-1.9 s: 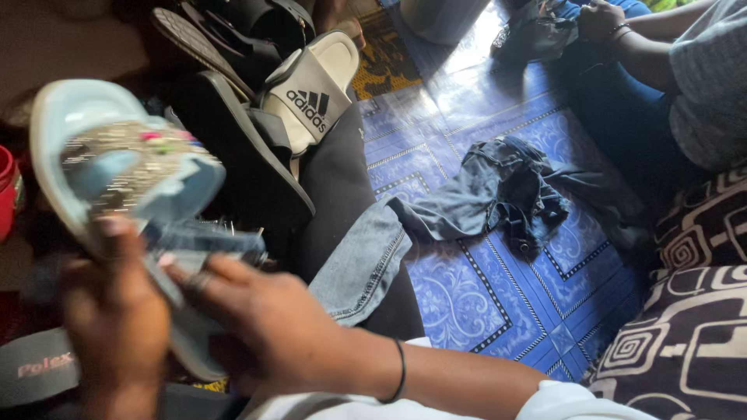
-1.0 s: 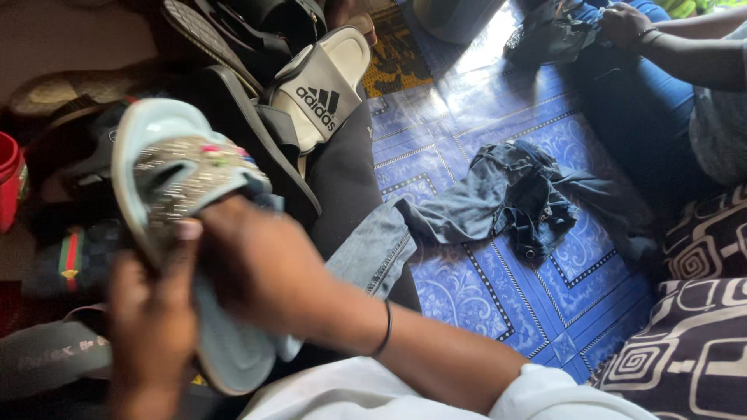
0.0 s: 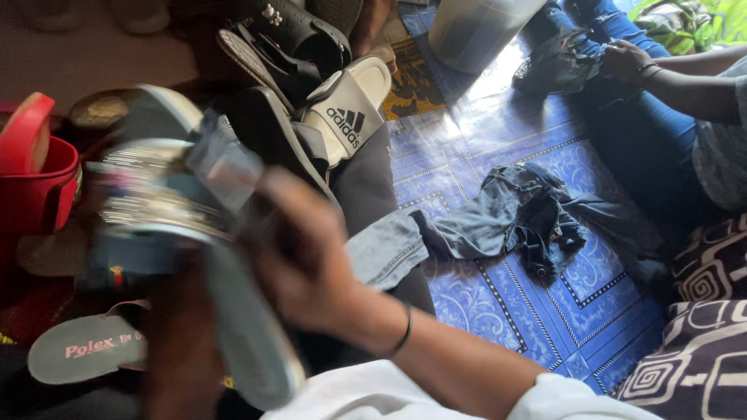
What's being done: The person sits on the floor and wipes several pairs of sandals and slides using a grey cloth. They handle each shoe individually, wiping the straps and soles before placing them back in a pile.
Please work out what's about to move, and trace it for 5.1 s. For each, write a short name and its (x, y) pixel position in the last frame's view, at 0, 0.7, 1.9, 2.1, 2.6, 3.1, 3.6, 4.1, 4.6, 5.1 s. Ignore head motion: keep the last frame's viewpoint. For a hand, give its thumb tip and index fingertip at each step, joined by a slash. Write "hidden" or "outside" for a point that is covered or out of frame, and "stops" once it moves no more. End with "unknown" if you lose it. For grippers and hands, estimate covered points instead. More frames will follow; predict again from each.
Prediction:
light blue sandal with beaded straps: (193, 239) (241, 249) (235, 224) (297, 268) (295, 183) (281, 157) (321, 225) (385, 262) (371, 136) (357, 158)
grey-blue denim cloth: (228, 163) (275, 136) (277, 208) (331, 100) (363, 158) (347, 171) (364, 167) (421, 197) (448, 110) (435, 105)
left hand: (236, 278)/(206, 248) (258, 278)/(233, 244) (221, 224)/(236, 228) (288, 260)/(289, 239) (295, 185)/(301, 179) (274, 170)/(266, 150) (334, 117)/(285, 71) (368, 90)/(288, 33) (390, 165)/(357, 141) (343, 186)/(348, 172)
right hand: (252, 236)/(268, 181) (284, 186)/(280, 160) (282, 256)/(276, 229) (343, 133)/(344, 117) (352, 204)/(362, 176) (321, 242)/(341, 165) (353, 218)/(356, 150) (397, 204)/(402, 150) (401, 198)/(424, 136) (445, 147)/(434, 141)

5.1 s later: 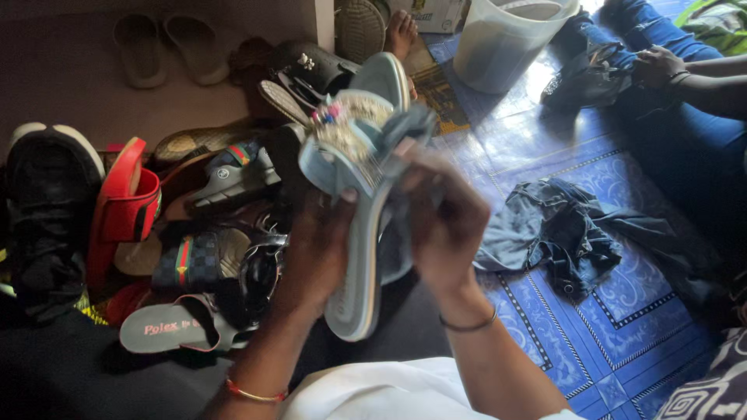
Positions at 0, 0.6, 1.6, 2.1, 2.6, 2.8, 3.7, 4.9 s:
light blue sandal with beaded straps: (360, 181) (327, 219) (294, 218) (321, 240) (308, 256) (266, 231) (239, 203) (261, 214)
grey-blue denim cloth: (406, 140) (343, 154) (314, 190) (335, 156) (315, 143) (283, 202) (255, 217) (271, 231)
left hand: (345, 205)/(354, 192) (318, 236)/(319, 219) (288, 234)/(289, 220) (311, 252)/(318, 248) (295, 260)/(293, 237) (269, 248)/(274, 231) (268, 254)/(255, 225) (270, 255)/(268, 242)
right hand: (417, 172)/(407, 168) (362, 210)/(351, 202) (321, 249)/(300, 214) (344, 201)/(348, 167) (327, 184)/(313, 161) (302, 262)/(281, 227) (292, 279)/(262, 245) (287, 276)/(275, 256)

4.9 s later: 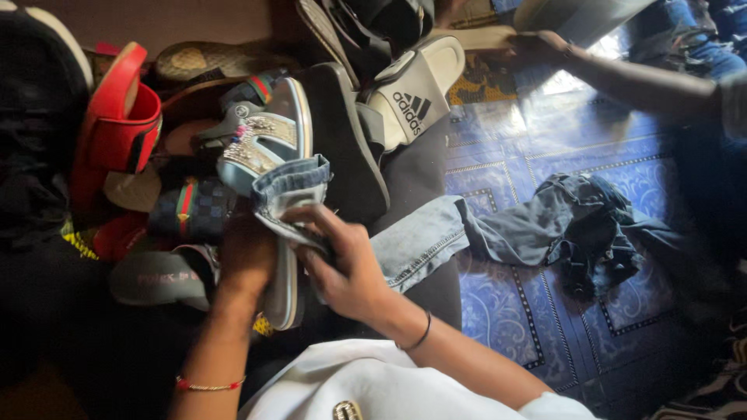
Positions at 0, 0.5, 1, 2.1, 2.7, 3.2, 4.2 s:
light blue sandal with beaded straps: (274, 163) (270, 193) (290, 208) (292, 220) (282, 202) (250, 156) (287, 161)
grey-blue denim cloth: (292, 196) (285, 176) (333, 121) (313, 119) (293, 124) (265, 155) (316, 106)
left hand: (278, 213)/(278, 196) (288, 227)/(284, 206) (288, 243)/(291, 213) (289, 235)/(284, 211) (274, 224)/(271, 202) (249, 184)/(243, 159) (281, 185)/(280, 163)
right hand: (304, 252)/(292, 227) (315, 235)/(301, 189) (336, 163)/(340, 139) (329, 167)/(327, 131) (301, 158)/(292, 124) (287, 211)/(269, 172) (324, 169)/(326, 122)

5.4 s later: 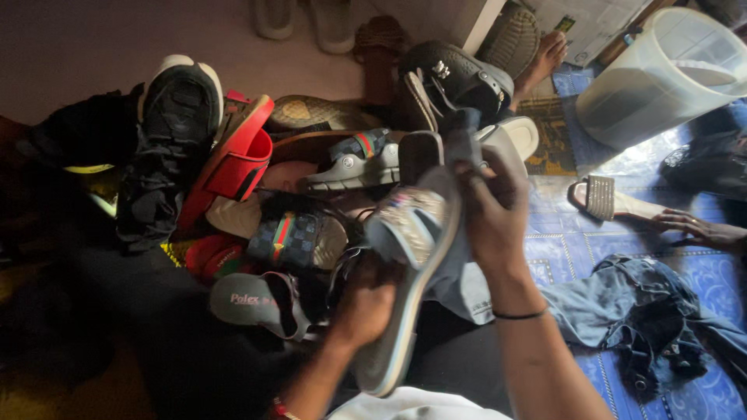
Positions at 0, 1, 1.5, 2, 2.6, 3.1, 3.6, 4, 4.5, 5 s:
light blue sandal with beaded straps: (409, 257) (350, 196) (371, 229) (447, 257) (394, 257) (258, 133) outside (240, 0) (247, 19) (247, 19)
grey-blue denim cloth: (465, 140) (368, 234) (413, 149) (504, 166) (423, 168) (341, 253) (350, 263) (357, 271) (365, 282) (365, 282)
left hand: (395, 265)/(397, 252) (351, 226)/(355, 203) (363, 243)/(367, 223) (435, 274)/(440, 250) (381, 277)/(390, 257) (254, 152)/(252, 147) (222, 120)/(206, 94) (241, 144)/(236, 123) (233, 127)/(236, 110) (258, 160)/(265, 143)
right hand: (463, 178)/(459, 157) (381, 293)/(373, 247) (424, 224)/(431, 178) (511, 205)/(510, 174) (439, 204)/(436, 194) (336, 224)/(341, 181) (288, 69)/(286, 47) (262, 38)/(247, 27) (356, 53)/(356, 48) (377, 75)/(386, 75)

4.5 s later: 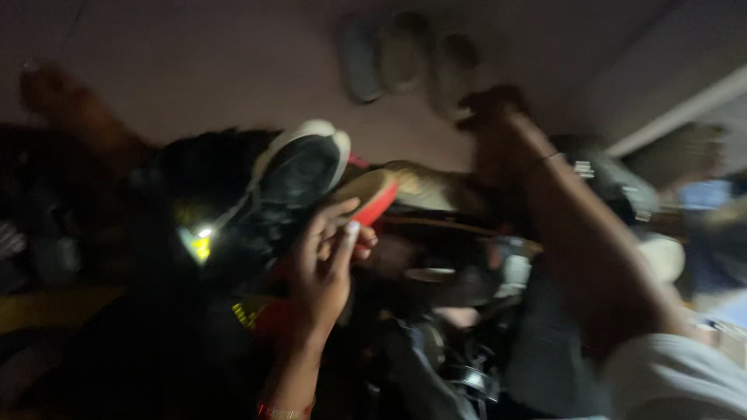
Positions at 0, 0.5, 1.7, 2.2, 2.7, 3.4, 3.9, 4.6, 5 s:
grey-blue denim cloth: (414, 373) (414, 373) (414, 373) (414, 373) (475, 407) (558, 372) (518, 357) (529, 407) outside
brown sandal with gold straps: (494, 124) (491, 122) (490, 379) (566, 395) (503, 334) (655, 416) (658, 417) outside (624, 403)
black thick-soled slide: (549, 338) (549, 338) (549, 338) outside outside stops
left hand: (352, 223)/(357, 201) (380, 279)/(389, 256) outside/(490, 406) outside (501, 406)/(492, 351) outside outside/(609, 406) outside outside
right hand: (467, 127)/(466, 119) (479, 149)/(487, 150) outside/(602, 393) outside outside outside outside outside outside

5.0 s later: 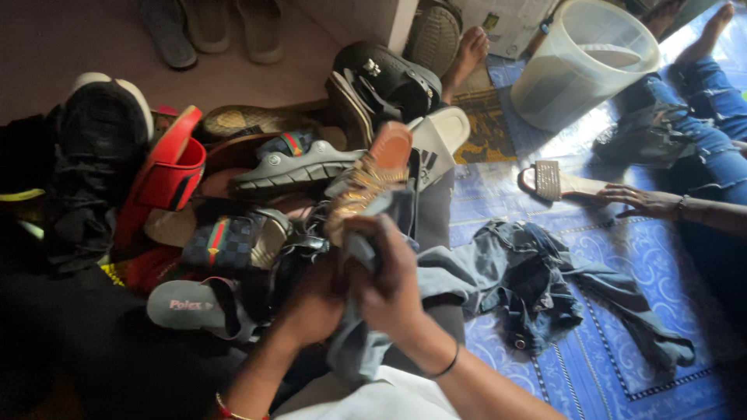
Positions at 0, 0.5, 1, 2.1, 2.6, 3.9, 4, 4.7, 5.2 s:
grey-blue denim cloth: (368, 292) (374, 290) (371, 302) (338, 280) (387, 288) (370, 298) (364, 307) (357, 236) (399, 234)
brown sandal with gold straps: (368, 192) (384, 193) (380, 204) (353, 287) (394, 184) (340, 186) (330, 183) (314, 172) (363, 183)
left hand: (350, 272)/(359, 258) (375, 300)/(378, 263) (344, 294)/(354, 251) (372, 310)/(373, 273) (368, 240)/(374, 220) (292, 204)/(356, 217) (277, 202)/(349, 222) (275, 216)/(328, 203) (357, 262)/(356, 229)
right hand: (359, 258)/(351, 222) (368, 249)/(363, 213) (377, 230)/(372, 205) (361, 186)/(355, 161) (381, 201)/(402, 164) (346, 318)/(342, 292) (348, 343)/(338, 321) (319, 315)/(333, 248) (373, 294)/(359, 239)

